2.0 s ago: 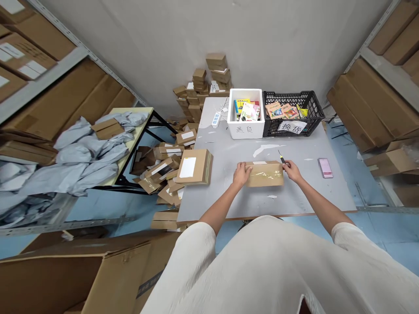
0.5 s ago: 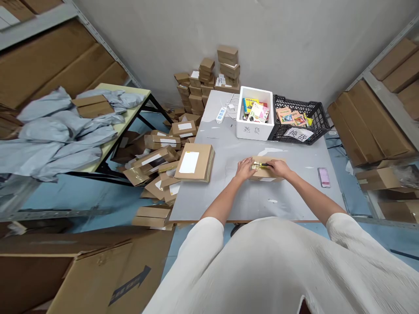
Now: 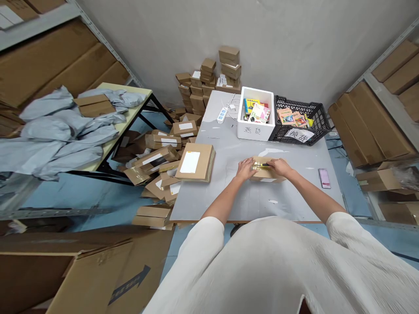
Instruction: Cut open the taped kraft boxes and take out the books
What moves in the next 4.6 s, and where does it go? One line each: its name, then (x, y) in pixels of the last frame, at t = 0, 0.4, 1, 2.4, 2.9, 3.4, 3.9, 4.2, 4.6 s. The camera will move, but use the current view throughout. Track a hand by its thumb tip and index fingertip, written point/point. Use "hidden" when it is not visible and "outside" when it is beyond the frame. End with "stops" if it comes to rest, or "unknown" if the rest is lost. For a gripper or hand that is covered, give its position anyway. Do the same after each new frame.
black and yellow utility knife: (264, 165) (263, 164) (266, 164) (300, 167) (296, 171) (289, 168) (292, 172) (294, 174) (294, 175)
left hand: (257, 170)/(257, 162) (257, 171)/(257, 162) (256, 171)/(259, 161) (262, 172)/(266, 166) (275, 180)/(277, 170) (274, 181)/(276, 171) stops
right hand: (268, 166)/(267, 167) (270, 165)/(268, 167) (271, 166)/(269, 167) (304, 169)/(300, 168) (300, 172)/(296, 172) (293, 168)/(290, 169) (294, 174)/(294, 177) (296, 176)/(296, 179) (296, 177)/(295, 181)

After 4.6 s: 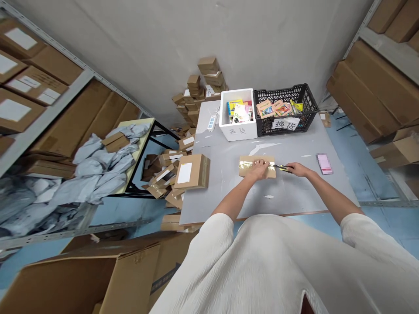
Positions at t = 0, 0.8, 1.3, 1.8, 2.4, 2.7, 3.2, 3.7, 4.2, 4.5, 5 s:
left hand: (266, 178)/(268, 168) (266, 178)/(267, 168) (271, 179)/(270, 167) (270, 177)/(271, 165) (270, 177)/(271, 166) (270, 177)/(271, 165) (271, 176)/(271, 165) (265, 165)/(268, 159) stops
right hand: (286, 169)/(286, 172) (285, 169)/(287, 173) (286, 171)/(287, 174) (285, 169)/(285, 173) (286, 172)/(287, 175) (283, 171)/(284, 174) (288, 172)/(290, 175) (287, 173)/(284, 169) (284, 173)/(281, 167) (285, 173)/(283, 167) (288, 166)/(288, 160)

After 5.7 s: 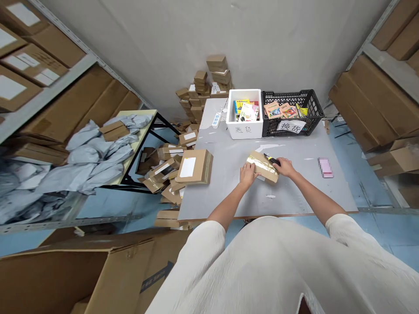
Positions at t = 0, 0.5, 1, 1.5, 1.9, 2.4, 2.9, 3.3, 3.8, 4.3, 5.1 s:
taped kraft cardboard box: (263, 167) (261, 168) (259, 169) (253, 168) stops
black and yellow utility knife: (273, 160) (272, 166) (282, 161) (277, 168) (282, 168) (278, 168) (278, 169) (286, 178) (283, 172) (280, 171) (287, 170)
left hand: (260, 173)/(256, 165) (265, 170)/(257, 163) (262, 183)/(265, 163) (264, 178)/(265, 169) (263, 181)/(265, 170) (263, 181)/(265, 170) (264, 180)/(266, 169) (264, 180)/(266, 168) (264, 168)/(266, 160) stops
right hand: (274, 164)/(275, 162) (271, 169)/(271, 169) (279, 160)/(280, 163) (275, 167)/(275, 171) (282, 172)/(282, 172) (279, 171)/(279, 171) (279, 172)/(279, 172) (281, 179)/(285, 180) (283, 174)/(280, 173) (281, 175)/(277, 170) (287, 174)/(287, 169)

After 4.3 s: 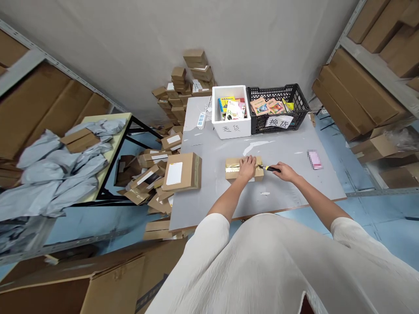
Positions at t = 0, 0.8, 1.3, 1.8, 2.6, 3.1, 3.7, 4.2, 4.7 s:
black and yellow utility knife: (272, 168) (278, 166) (271, 167) (285, 174) (282, 177) (279, 181) stops
left hand: (256, 164)/(257, 158) (256, 167)/(255, 158) (244, 179)/(238, 165) (247, 177)/(239, 164) (240, 173)/(229, 163) (241, 173)/(229, 159) (240, 175)/(239, 174) (243, 184)/(244, 178) (237, 185)/(233, 164)
right hand: (273, 172)/(269, 167) (279, 170)/(278, 165) (270, 171)/(271, 169) (284, 179)/(286, 177) (265, 166)/(263, 162) (264, 155)/(265, 149) (257, 156)/(255, 153) (253, 166)/(253, 153) (258, 165)/(255, 152)

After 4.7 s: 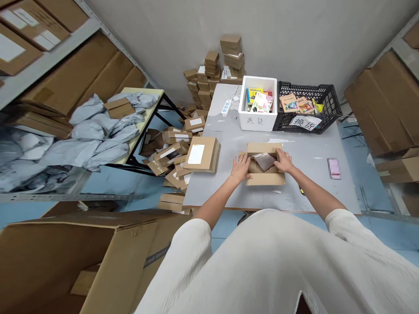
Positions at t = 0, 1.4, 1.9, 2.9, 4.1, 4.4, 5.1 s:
taped kraft cardboard box: (265, 165) (265, 163) (265, 163) (262, 145) (262, 139) stops
small peach picture book: hidden hidden hidden (278, 161) (274, 182) (275, 181) (269, 180)
translucent white protective wrap: (264, 161) (254, 160) (255, 161) (277, 161) (271, 181) (274, 180) (269, 182)
left hand: (252, 178)/(252, 156) (257, 177)/(253, 152) (257, 177)/(252, 152) (259, 157)/(249, 138) (261, 189)/(262, 176) (266, 187)/(271, 174) (265, 187)/(261, 181)
right hand: (275, 162)/(275, 149) (264, 162)/(264, 160) (262, 163)/(261, 161) (287, 162)/(284, 161) (285, 186)/(285, 183) (281, 192)/(280, 190) (277, 185)/(275, 179)

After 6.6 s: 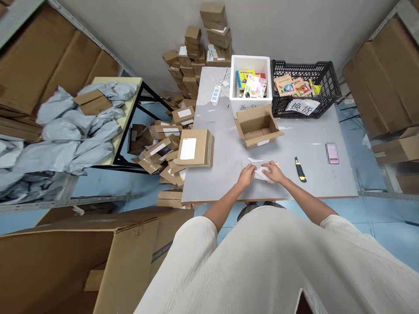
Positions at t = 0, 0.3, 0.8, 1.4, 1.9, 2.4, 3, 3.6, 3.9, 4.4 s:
small peach picture book: (268, 174) (272, 174) (272, 174) (272, 174) (273, 172) (271, 173) (261, 170) (262, 167) (266, 166) (261, 165)
translucent white protective wrap: (262, 171) (267, 166) (259, 123) (256, 127) stops
left hand: (253, 171)/(258, 170) (261, 163)/(266, 161) (253, 149)/(252, 148) (257, 158)/(258, 160) (265, 172)/(266, 171) (266, 177)/(266, 173) (259, 172)/(257, 174) (259, 169)/(258, 171) (261, 168)/(259, 168) (259, 160)/(259, 164)
right hand: (262, 171)/(260, 165) (265, 165)/(264, 164) (264, 124)/(261, 121) (273, 143)/(268, 139) (278, 176)/(277, 171) (275, 174)/(275, 174) (269, 172)/(268, 172) (268, 171)/(271, 170) (268, 171)/(270, 170) (266, 171)/(265, 167)

